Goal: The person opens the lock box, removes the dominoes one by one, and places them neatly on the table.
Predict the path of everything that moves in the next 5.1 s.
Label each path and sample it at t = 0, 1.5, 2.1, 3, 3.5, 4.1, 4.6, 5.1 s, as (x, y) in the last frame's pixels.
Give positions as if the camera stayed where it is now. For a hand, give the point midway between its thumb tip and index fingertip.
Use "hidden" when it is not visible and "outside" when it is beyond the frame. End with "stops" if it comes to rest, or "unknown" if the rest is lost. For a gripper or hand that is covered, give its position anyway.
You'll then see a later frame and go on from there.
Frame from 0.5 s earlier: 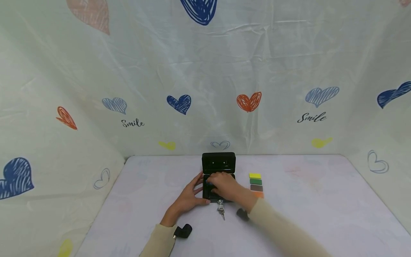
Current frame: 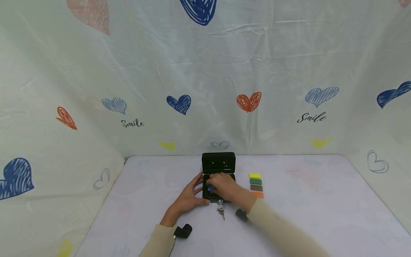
blue domino: (211, 188) (242, 184) (253, 193) (256, 200) (256, 200) hidden hidden hidden
right hand: (207, 191) (239, 186) (251, 198) (253, 204) (252, 202) (230, 190) (219, 189) (219, 187)

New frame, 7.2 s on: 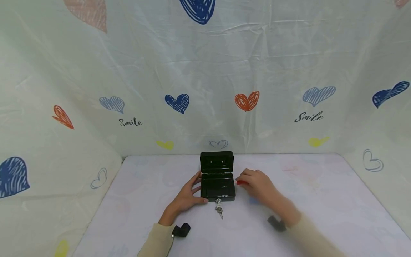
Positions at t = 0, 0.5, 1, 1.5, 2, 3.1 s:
red domino: (242, 183) (251, 193) (254, 204) (255, 209) stops
right hand: (237, 186) (247, 198) (251, 208) (251, 214) (251, 214) (253, 211)

